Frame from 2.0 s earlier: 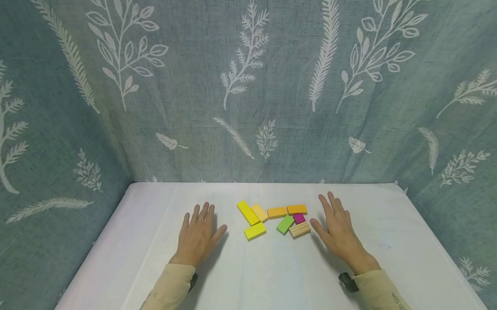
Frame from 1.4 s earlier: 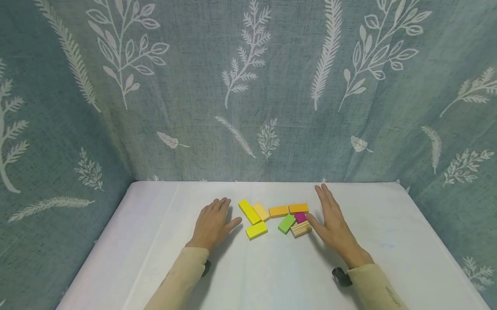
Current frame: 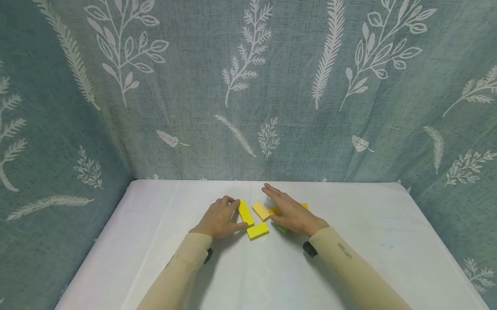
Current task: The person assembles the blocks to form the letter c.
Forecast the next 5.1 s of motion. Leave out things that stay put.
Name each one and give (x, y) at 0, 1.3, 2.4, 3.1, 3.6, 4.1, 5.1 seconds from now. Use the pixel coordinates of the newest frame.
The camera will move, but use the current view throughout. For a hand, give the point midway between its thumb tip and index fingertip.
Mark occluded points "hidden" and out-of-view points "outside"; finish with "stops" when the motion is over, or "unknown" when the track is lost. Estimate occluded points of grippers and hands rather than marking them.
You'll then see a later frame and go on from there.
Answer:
long yellow block: (246, 213) (241, 217) (230, 241) (232, 241) (232, 240) (233, 241) hidden
pale peach block: (261, 211) (259, 214) (261, 214) (260, 199) (248, 209) (245, 213) (242, 215)
left hand: (238, 213) (234, 219) (224, 242) stops
right hand: (259, 202) (251, 213) (253, 214) (252, 200) (239, 210) (236, 214) (236, 214)

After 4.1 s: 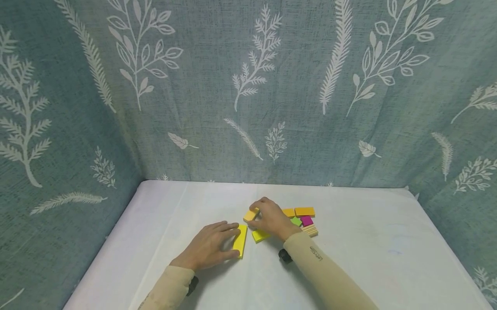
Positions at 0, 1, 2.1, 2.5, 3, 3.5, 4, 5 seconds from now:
right hand: (243, 216) (243, 215) (243, 215) (244, 215) (244, 216) (244, 216) (244, 215) (260, 208)

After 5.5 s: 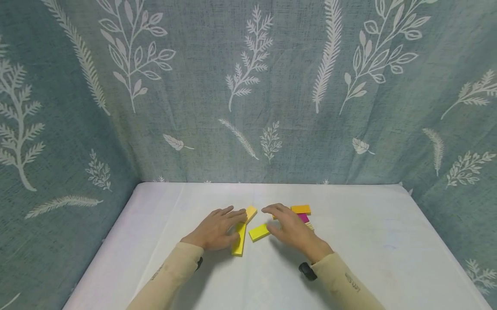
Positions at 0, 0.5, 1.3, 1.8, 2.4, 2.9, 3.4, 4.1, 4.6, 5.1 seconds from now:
short yellow block: (259, 232) (259, 232) (259, 234) (260, 235) (264, 237) (265, 237) (264, 239) (255, 255) (251, 264) (247, 269)
right hand: (258, 218) (253, 229) (255, 232) (256, 234) (260, 235) (260, 237) (259, 240) (250, 257) (245, 266) (244, 274)

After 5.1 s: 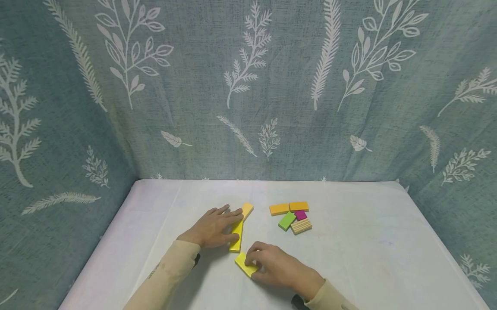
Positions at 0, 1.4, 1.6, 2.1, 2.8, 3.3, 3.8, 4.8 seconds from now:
right hand: (242, 271) (237, 272) (238, 272) (238, 272) (238, 271) (245, 250) (270, 216) (268, 201)

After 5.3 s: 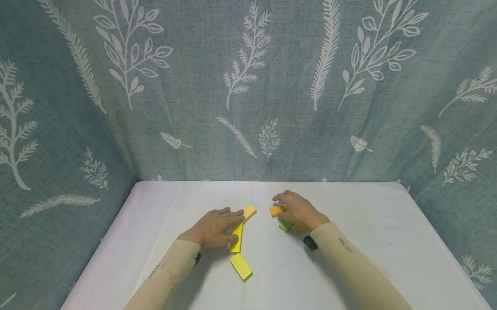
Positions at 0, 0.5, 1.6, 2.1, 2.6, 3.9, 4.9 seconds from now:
orange block: (277, 210) (278, 210) (264, 196) (263, 202) stops
right hand: (269, 208) (271, 209) (256, 197) (256, 202) (257, 205) (258, 196) (273, 220)

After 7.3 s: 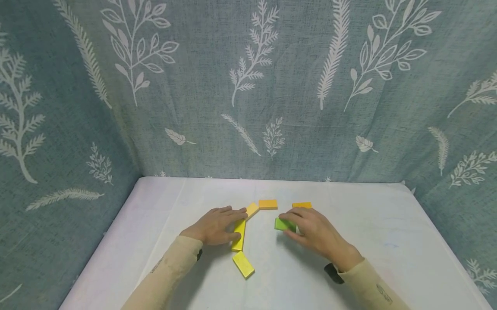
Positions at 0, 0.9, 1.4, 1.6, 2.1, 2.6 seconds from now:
green block: (284, 224) (271, 250) (270, 261) (269, 266) (267, 276) (265, 276)
right hand: (276, 224) (262, 251) (261, 261) (259, 265) (257, 275) (257, 276)

